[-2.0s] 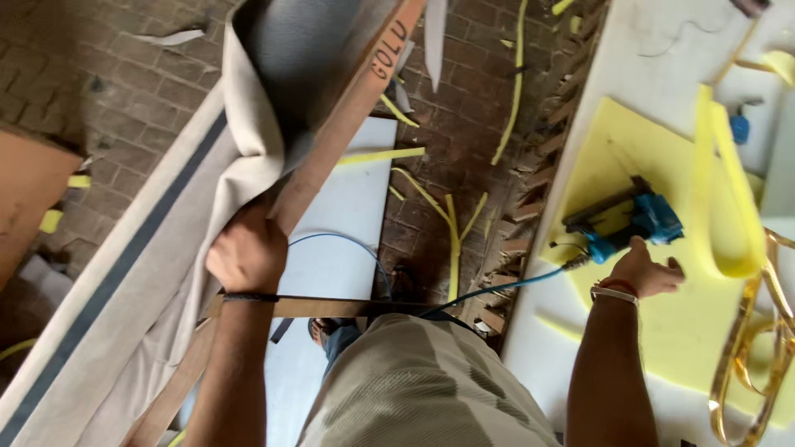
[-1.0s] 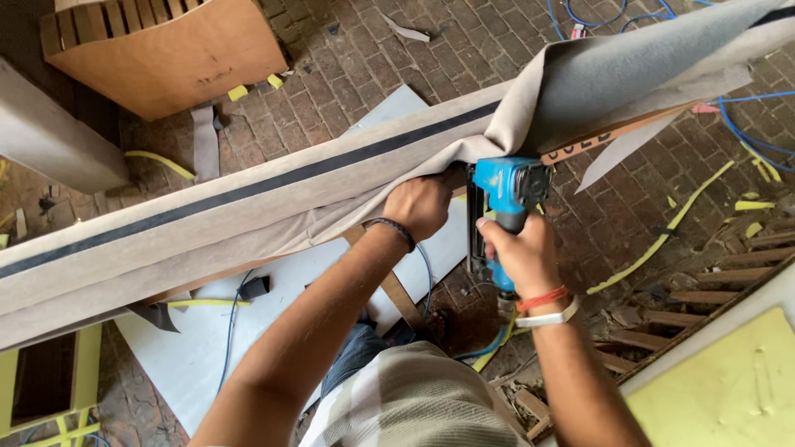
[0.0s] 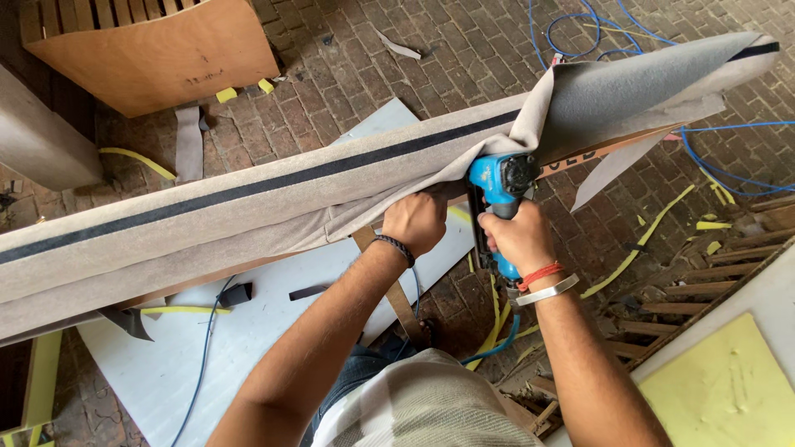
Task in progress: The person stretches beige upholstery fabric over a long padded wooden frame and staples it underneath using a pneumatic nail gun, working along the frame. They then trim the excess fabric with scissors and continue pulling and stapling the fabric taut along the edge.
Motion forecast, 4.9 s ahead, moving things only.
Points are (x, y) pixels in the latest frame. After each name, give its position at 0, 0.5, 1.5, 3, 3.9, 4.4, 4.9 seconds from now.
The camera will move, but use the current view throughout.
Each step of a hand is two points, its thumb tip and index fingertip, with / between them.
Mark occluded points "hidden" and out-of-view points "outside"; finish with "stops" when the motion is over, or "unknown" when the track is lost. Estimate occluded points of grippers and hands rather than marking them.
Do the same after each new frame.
blue pneumatic staple gun: (499, 201) (473, 205) (465, 200) (442, 201) (428, 203) (421, 204) (428, 205)
beige upholstery fabric with dark stripe: (404, 171) (393, 170) (370, 168) (348, 173) (351, 161) (347, 163) (356, 163)
left hand: (434, 213)/(438, 213) (423, 219)/(432, 214) (383, 157)/(400, 104) (381, 181)/(373, 179) (373, 171)/(388, 147) (384, 167)/(390, 152) (384, 168)/(393, 155)
right hand: (482, 216)/(488, 220) (463, 223)/(467, 225) (445, 213)/(448, 207) (426, 213)/(427, 206) (413, 215)/(414, 211) (411, 219)/(415, 218) (419, 220)/(422, 218)

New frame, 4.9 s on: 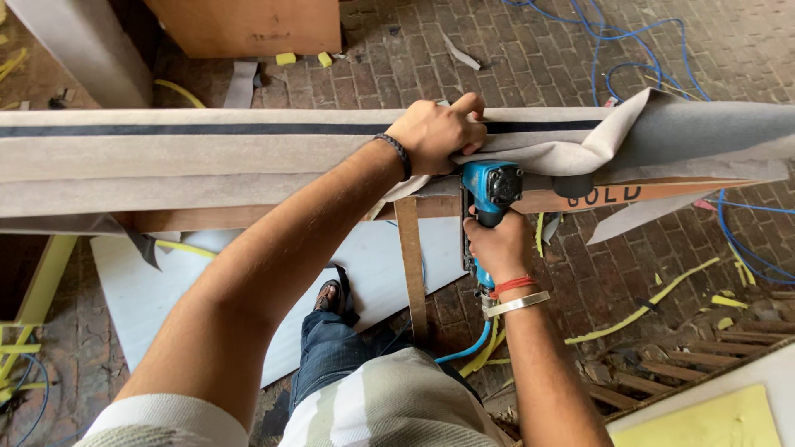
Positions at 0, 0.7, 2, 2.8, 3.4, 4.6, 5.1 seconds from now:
blue pneumatic staple gun: (489, 202) (541, 236) (559, 272) outside outside stops
beige upholstery fabric with dark stripe: (429, 147) (435, 173) (446, 179) (570, 223) stops
left hand: (449, 160)/(463, 149) (446, 232)/(463, 223) (464, 227)/(474, 217) (558, 396)/(570, 400) outside outside outside
right hand: (469, 218)/(472, 217) (517, 244)/(519, 239) (531, 280)/(538, 263) outside outside outside outside

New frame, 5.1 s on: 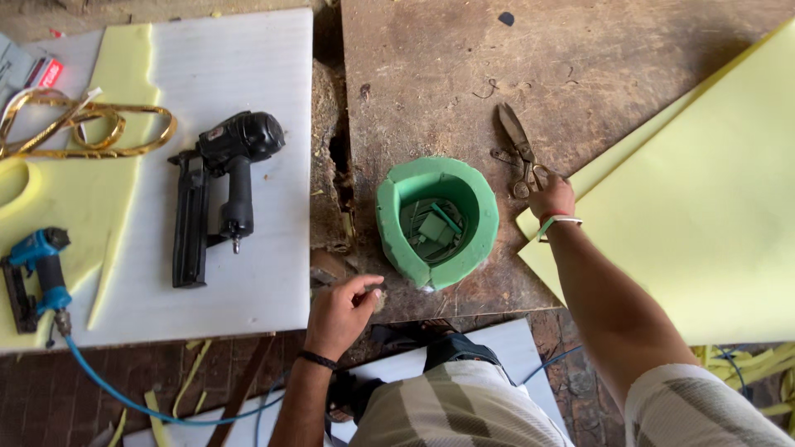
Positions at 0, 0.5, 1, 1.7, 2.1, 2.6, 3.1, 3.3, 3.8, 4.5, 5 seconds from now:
large metal scissors: (522, 155) (511, 147) (363, 243) outside outside outside outside outside outside outside outside
left hand: (376, 295)/(376, 280) (325, 308)/(322, 294) outside outside outside outside outside outside outside outside outside
right hand: (534, 189)/(546, 176) (508, 184)/(517, 184) (329, 155)/(334, 164) outside/(98, 443) outside outside outside outside outside outside outside

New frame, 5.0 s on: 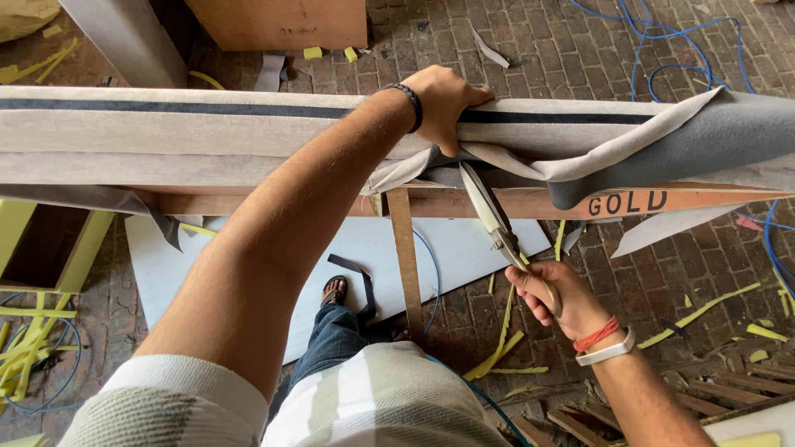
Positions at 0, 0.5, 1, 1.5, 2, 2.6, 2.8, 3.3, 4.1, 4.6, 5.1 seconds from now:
large metal scissors: (503, 236) (513, 229) (523, 219) (528, 211) (522, 201) (482, 217) (485, 250) (502, 249) (445, 281) (458, 284) (524, 242)
beige upholstery fabric with dark stripe: (422, 137) (423, 139) (425, 140) (421, 141) (422, 141) (422, 140) (420, 143) (431, 143) (441, 186) (445, 180) (440, 172)
left hand: (446, 153)/(490, 94) (446, 155)/(491, 94) (446, 155)/(491, 94) (442, 156)/(489, 94) (441, 156)/(487, 94) (438, 156)/(484, 95) (439, 158)/(485, 99) (446, 161)/(491, 101) (457, 207)/(503, 139) (452, 201)/(503, 132) (444, 192)/(498, 126)
right hand: (512, 271)/(528, 296) (517, 265)/(539, 273) (543, 253)/(554, 266) (556, 243)/(562, 256) (544, 244)/(560, 249) (503, 244)/(517, 242) (492, 283)/(510, 284) (494, 285)/(516, 297) (423, 314)/(431, 334) (436, 318)/(448, 338) (535, 273)/(560, 271)

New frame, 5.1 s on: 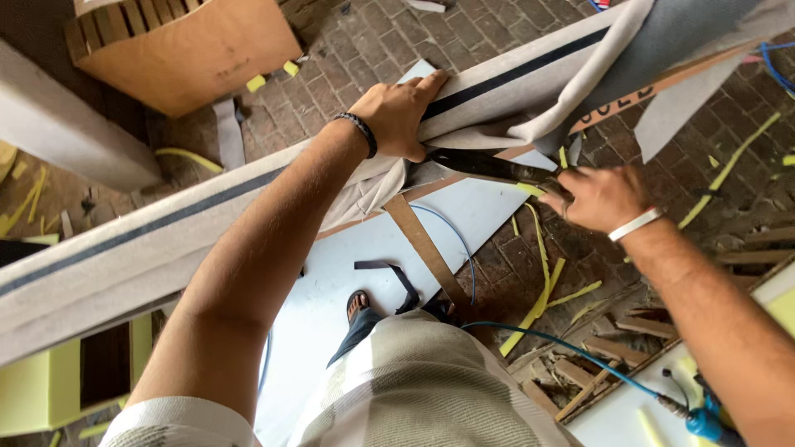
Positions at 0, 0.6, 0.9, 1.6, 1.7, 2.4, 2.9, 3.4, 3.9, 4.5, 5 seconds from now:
large metal scissors: (509, 173) (480, 145) (482, 151) (503, 169) (496, 171) (495, 204) (765, 330) outside outside stops
beige upholstery fabric with dark stripe: (404, 139) (391, 138) (388, 138) (393, 135) (395, 135) (395, 132) (407, 140) (406, 140) (407, 134) (413, 133) (430, 135)
left hand: (417, 157)/(442, 68) (408, 148)/(439, 69) (408, 149)/(436, 70) (412, 147)/(438, 67) (413, 147)/(438, 66) (415, 147)/(439, 66) (421, 163)/(439, 75) (418, 164)/(435, 75) (422, 160)/(425, 72) (427, 155)/(436, 74) (446, 167)/(445, 83)
right hand: (540, 197)/(564, 184) (518, 154)/(523, 139) (530, 166)/(540, 143) (536, 194)/(551, 181) (531, 199)/(551, 193) (499, 234)/(524, 240) (729, 306)/(711, 311) (773, 333)/(794, 336) (460, 185)/(462, 172) (454, 156)/(455, 149) (452, 162)/(455, 150)

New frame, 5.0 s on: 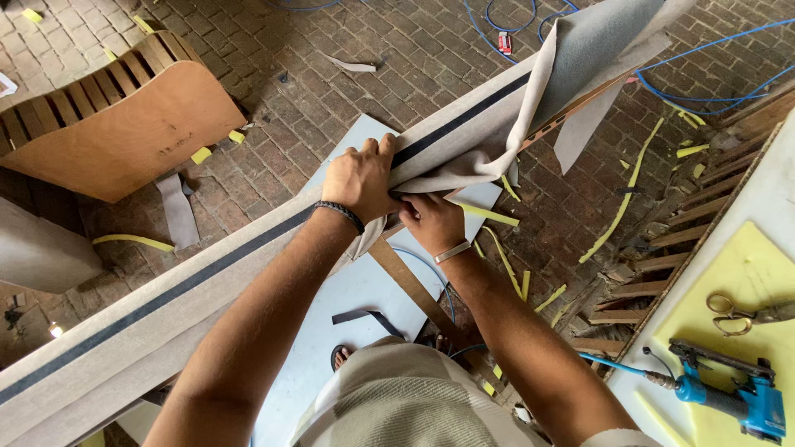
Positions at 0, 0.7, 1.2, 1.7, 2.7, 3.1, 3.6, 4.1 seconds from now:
beige upholstery fabric with dark stripe: (379, 184) (384, 185) (383, 184) (383, 184) (385, 184) (381, 181) (378, 184) (365, 205)
left hand: (400, 209)/(384, 137) (403, 210)/(389, 136) (407, 211)/(389, 136) (408, 210)/(389, 139) (408, 209)/(388, 137) (400, 209)/(385, 138) (394, 195)/(388, 138) (388, 227)/(387, 205)
right hand: (404, 204)/(404, 192) (409, 210)/(414, 201) (410, 205)/(412, 196) (410, 199)/(415, 195) (437, 193)/(439, 197) (461, 215)/(470, 212) (408, 236)/(409, 201) (413, 238)/(418, 230)

